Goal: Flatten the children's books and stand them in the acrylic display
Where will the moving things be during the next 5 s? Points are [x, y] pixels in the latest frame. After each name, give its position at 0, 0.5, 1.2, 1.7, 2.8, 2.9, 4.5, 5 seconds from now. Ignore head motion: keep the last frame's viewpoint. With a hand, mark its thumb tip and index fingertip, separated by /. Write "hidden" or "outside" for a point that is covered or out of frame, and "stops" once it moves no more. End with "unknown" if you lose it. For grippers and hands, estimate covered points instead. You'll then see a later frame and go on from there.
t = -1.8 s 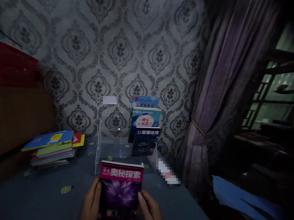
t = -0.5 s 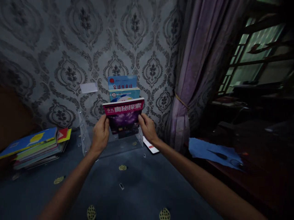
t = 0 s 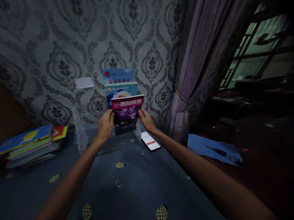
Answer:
magenta book with purple starburst cover: [127, 113] [124, 115] [127, 119] [126, 119] [127, 121] stops
left hand: [114, 113]/[116, 113] [111, 115]/[113, 117] [115, 121]/[116, 122] [114, 120]/[113, 121] unknown
right hand: [138, 110]/[139, 116] [136, 113]/[135, 117] [138, 118]/[136, 115] [137, 116]/[135, 117] [123, 164]/[119, 164] [121, 167]/[117, 167] [118, 171]/[115, 170] [118, 170]/[114, 170]

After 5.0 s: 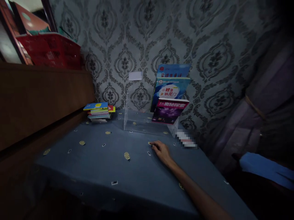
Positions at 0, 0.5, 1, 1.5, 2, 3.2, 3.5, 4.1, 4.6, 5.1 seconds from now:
right hand: [153, 146]/[148, 145] [153, 145]/[150, 145] [185, 114]/[183, 112] [183, 104]/[181, 109] [181, 106]/[180, 110] [181, 108]/[181, 111] [181, 107]/[180, 109] [183, 108]/[180, 109] [176, 118]/[176, 116] [137, 145]/[135, 147]

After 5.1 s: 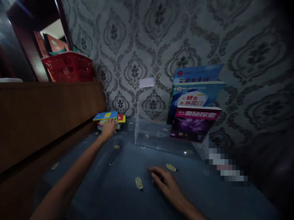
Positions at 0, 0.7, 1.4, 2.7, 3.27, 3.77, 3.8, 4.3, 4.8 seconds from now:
blue book with yellow heart cover: [106, 116] [106, 116] [108, 120] [134, 182] [135, 183] [138, 154] [139, 150] [143, 157] [141, 168]
left hand: [116, 125]/[116, 124] [115, 119]/[113, 118] [109, 128]/[112, 124] [118, 197]/[136, 192] [119, 196]/[133, 182] [128, 147]/[129, 148] [129, 142]/[129, 144] [131, 133]/[132, 135] [134, 141]/[135, 147]
right hand: [150, 172]/[147, 172] [152, 168]/[151, 172] [155, 168]/[153, 173] [131, 173]/[126, 166] [143, 166]/[143, 156] [154, 161]/[146, 157] [153, 160]/[147, 154] [152, 148]/[151, 149] [153, 154]/[152, 158]

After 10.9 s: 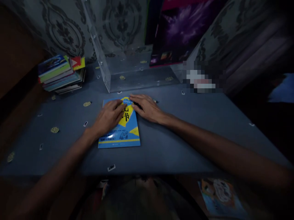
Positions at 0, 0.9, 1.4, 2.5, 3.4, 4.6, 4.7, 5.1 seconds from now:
blue book with yellow heart cover: [120, 122] [120, 121] [118, 114] [118, 112] [117, 112] [102, 112] stops
left hand: [123, 111]/[127, 106] [104, 116]/[105, 107] [104, 107]/[105, 101] [104, 105]/[105, 98] [135, 140]/[136, 119] [111, 115]/[112, 115] [110, 115]/[111, 115] [113, 115]/[112, 115]
right hand: [132, 105]/[127, 98] [131, 119]/[126, 109] [125, 108]/[122, 99] [128, 101]/[125, 95] [129, 100]/[124, 94] [132, 89]/[127, 90] stops

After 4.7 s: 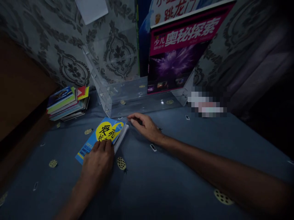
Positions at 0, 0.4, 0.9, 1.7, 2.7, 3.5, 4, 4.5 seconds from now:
blue book with yellow heart cover: [102, 142] [102, 142] [103, 147] [112, 142] stops
left hand: [108, 148]/[111, 146] [112, 148]/[111, 146] [96, 146]/[96, 141] [102, 138]/[104, 132] [101, 137]/[104, 129] [119, 168]/[121, 154] [119, 168]/[121, 154] [101, 141]/[99, 130]
right hand: [131, 120]/[126, 119] [130, 122]/[124, 120] [126, 132]/[119, 132] [114, 136]/[110, 132] [125, 169]/[115, 156] [131, 146]/[123, 142] [132, 147]/[124, 144] [131, 151]/[124, 146]

